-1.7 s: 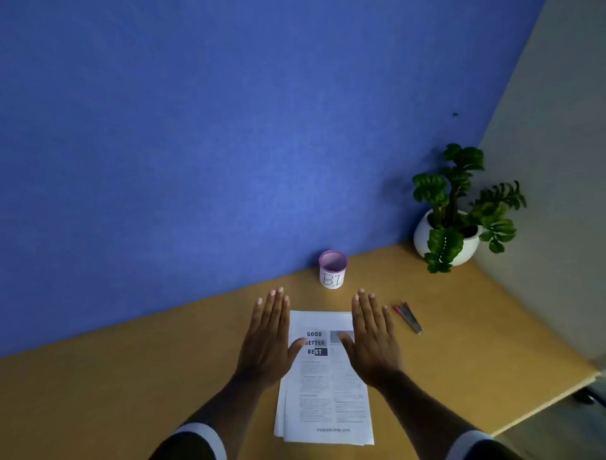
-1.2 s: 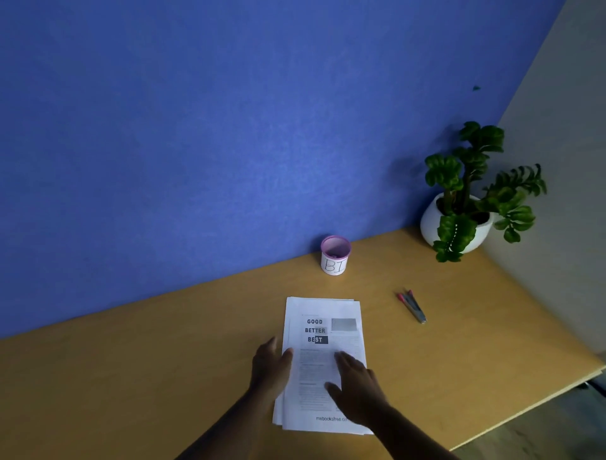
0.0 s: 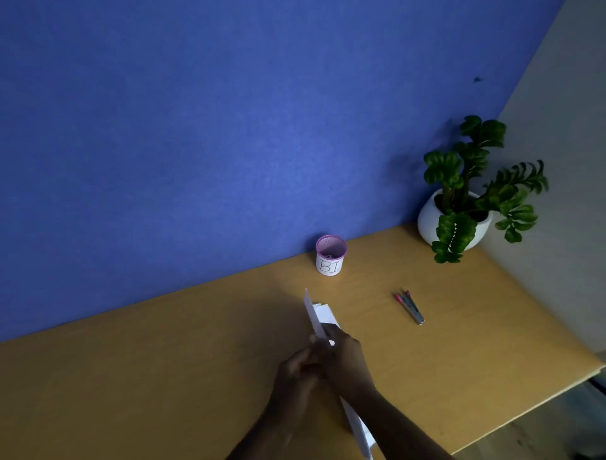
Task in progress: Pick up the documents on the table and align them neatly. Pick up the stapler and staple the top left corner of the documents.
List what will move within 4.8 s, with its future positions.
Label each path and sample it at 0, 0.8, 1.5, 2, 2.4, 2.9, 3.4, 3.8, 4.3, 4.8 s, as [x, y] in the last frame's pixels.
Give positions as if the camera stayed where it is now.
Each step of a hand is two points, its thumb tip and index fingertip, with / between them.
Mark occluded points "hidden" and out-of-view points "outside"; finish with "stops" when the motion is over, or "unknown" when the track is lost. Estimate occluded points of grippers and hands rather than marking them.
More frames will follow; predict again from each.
stack of printed white documents: [339, 379] [345, 386] [330, 359] [332, 350] [329, 359] [330, 385] [339, 361] [333, 339] [331, 332] [328, 330]
small metal stapler with red tips: [409, 306] [409, 306] [403, 297] [389, 291] [338, 323] [338, 364] [336, 378] [338, 374] [335, 366] [333, 366]
left hand: [324, 368]/[334, 343] [300, 327]/[300, 343] [285, 311]/[290, 317] [289, 312]/[295, 318] [302, 317]/[312, 314] [305, 331]/[315, 337] [308, 342]/[319, 356] [313, 346]/[317, 367] [309, 344]/[321, 367] [308, 341]/[320, 359]
right hand: [315, 334]/[313, 332] [335, 344]/[333, 346] [401, 296]/[413, 296] [383, 298]/[392, 288] [333, 337]/[348, 323] [338, 378]/[331, 348] [325, 367]/[328, 367] [328, 365]/[330, 375] [329, 357]/[326, 374] [329, 352]/[329, 373]

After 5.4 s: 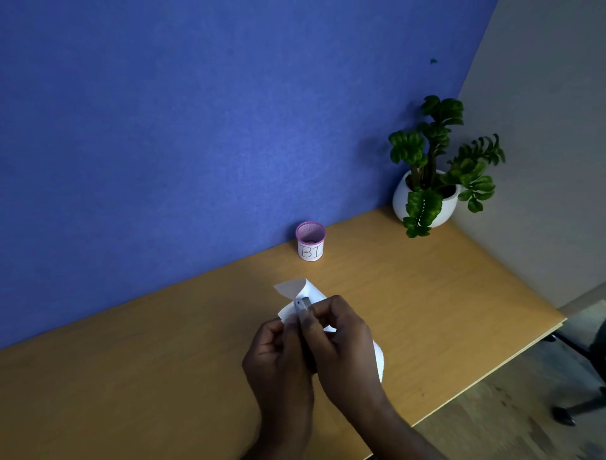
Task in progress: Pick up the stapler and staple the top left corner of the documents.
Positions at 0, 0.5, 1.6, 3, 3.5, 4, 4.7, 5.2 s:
small metal stapler with red tips: [305, 317] [301, 322] [304, 327] [307, 329] [308, 330] [310, 334] [312, 332] [313, 323]
left hand: [295, 312]/[307, 329] [282, 311]/[295, 327] [283, 312]/[297, 330] [281, 315]/[298, 326] [287, 318]/[300, 334] [284, 317]/[302, 334] [280, 321]/[296, 332] [285, 314]/[302, 323]
right hand: [305, 310]/[308, 325] [300, 320]/[303, 336] [300, 318]/[306, 338] [301, 330]/[306, 343] [303, 329]/[308, 343] [304, 320]/[308, 339] [300, 334]/[310, 334] [304, 319]/[306, 329]

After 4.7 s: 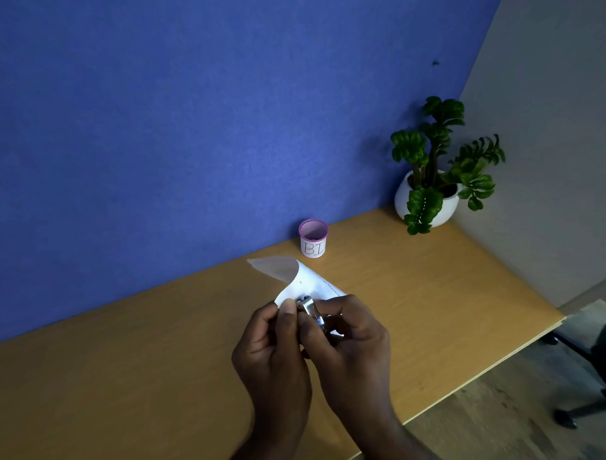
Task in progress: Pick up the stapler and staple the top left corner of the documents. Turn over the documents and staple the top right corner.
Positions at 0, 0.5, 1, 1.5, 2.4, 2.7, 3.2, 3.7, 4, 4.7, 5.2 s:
stack of printed white documents: [308, 286] [314, 280] [308, 280] [314, 318] [318, 283] [329, 281] [304, 343] [306, 345] [309, 340] [306, 262] [301, 263]
small metal stapler with red tips: [314, 316] [316, 307] [319, 306] [317, 300] [312, 306] [309, 301] [314, 297] [315, 308] [316, 305] [317, 291] [315, 296]
left hand: [284, 305]/[299, 316] [289, 298]/[305, 308] [288, 296]/[303, 307] [297, 299]/[302, 284] [288, 299]/[297, 306] [287, 304]/[293, 312] [274, 293]/[280, 300] [283, 293]/[292, 292] [290, 289]/[302, 287] [293, 283]/[311, 295] [292, 274]/[308, 290]
right hand: [303, 317]/[312, 318] [307, 303]/[308, 312] [312, 299]/[315, 312] [308, 301]/[311, 294] [304, 309]/[307, 298] [304, 308]/[302, 300] [316, 296]/[316, 303] [305, 311]/[308, 304] [310, 311]/[310, 299] [317, 287]/[311, 278] [309, 299]/[313, 292]

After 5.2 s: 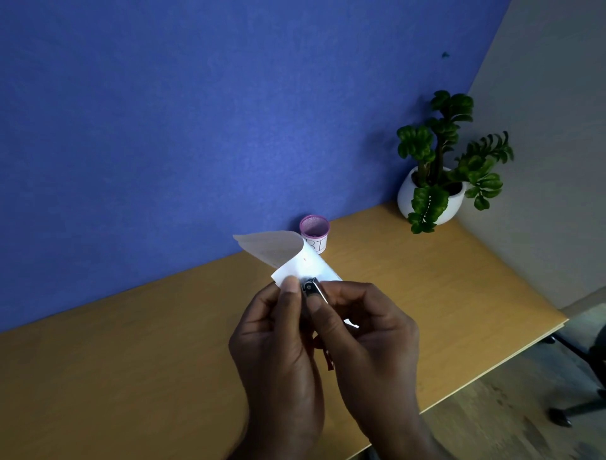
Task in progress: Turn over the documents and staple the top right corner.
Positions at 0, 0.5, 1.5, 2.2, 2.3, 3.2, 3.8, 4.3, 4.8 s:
stack of printed white documents: [305, 266] [310, 265] [317, 254] [317, 250] [314, 255] [313, 254] [319, 251] [307, 256] [311, 257]
small metal stapler with red tips: [320, 302] [329, 300] [336, 298] [348, 284] [340, 286] [325, 287] [329, 282] [321, 292] [315, 286]
left hand: [295, 278]/[311, 294] [300, 289]/[317, 294] [298, 277]/[323, 297] [311, 272]/[331, 277] [301, 276]/[325, 279] [293, 273]/[322, 285] [301, 279]/[324, 270] [293, 274]/[321, 293] [296, 279]/[326, 288]
right hand: [313, 305]/[318, 298] [319, 294]/[323, 291] [326, 295]/[337, 288] [351, 278]/[355, 277] [343, 283]/[344, 282] [323, 286]/[325, 290] [327, 281]/[328, 288] [312, 291]/[318, 288] [313, 289]/[319, 293]

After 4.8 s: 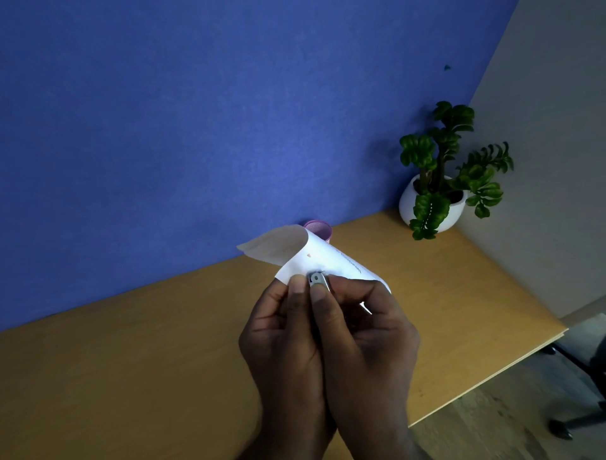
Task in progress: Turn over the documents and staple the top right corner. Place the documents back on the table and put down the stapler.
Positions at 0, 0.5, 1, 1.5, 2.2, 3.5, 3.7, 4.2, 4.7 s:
stack of printed white documents: [317, 258] [322, 261] [311, 262] [322, 266] [320, 324] [334, 277] [356, 296] [328, 370] [334, 367]
small metal stapler with red tips: [321, 285] [334, 290] [320, 289] [330, 296] [347, 305] [308, 306] [306, 319] [327, 325] [287, 344]
left hand: [303, 279]/[331, 288] [300, 282]/[319, 274] [298, 284]/[325, 292] [297, 285]/[320, 287] [299, 276]/[305, 290] [297, 275]/[302, 275] [293, 289]/[304, 285] [283, 318]/[292, 318] [277, 331]/[273, 339]
right hand: [318, 289]/[325, 293] [334, 289]/[335, 297] [317, 294]/[323, 300] [332, 290]/[328, 300] [351, 277]/[344, 279] [309, 322]/[316, 322] [300, 324]/[305, 320] [324, 328]/[325, 330] [282, 330]/[290, 352]

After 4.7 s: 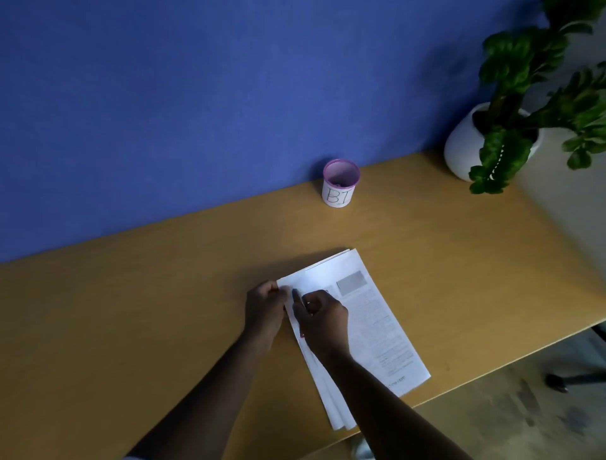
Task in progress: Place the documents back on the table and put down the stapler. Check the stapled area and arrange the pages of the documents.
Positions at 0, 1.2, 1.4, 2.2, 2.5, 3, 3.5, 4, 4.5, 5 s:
stack of printed white documents: [352, 337] [351, 334] [350, 333] [350, 334] [350, 334] [349, 334] [351, 334] [345, 329] stops
small metal stapler with red tips: [300, 307] [290, 302] [291, 302] [288, 301] [289, 301] [290, 300] [315, 304] [408, 257] [411, 248] [410, 246]
left hand: [288, 291]/[284, 300] [278, 292]/[280, 306] [279, 292]/[275, 308] [278, 291]/[286, 306] [279, 291]/[285, 309] [277, 294]/[280, 312] [282, 286]/[280, 297] [283, 279]/[286, 287] [286, 277]/[285, 285] [284, 293]/[270, 264]
right hand: [295, 292]/[303, 317] [289, 294]/[291, 313] [291, 295]/[293, 315] [286, 296]/[291, 315] [287, 296]/[291, 313] [288, 298]/[293, 314] [317, 297]/[311, 307] [408, 256]/[407, 259] [414, 256]/[416, 250] [396, 251]/[409, 240]

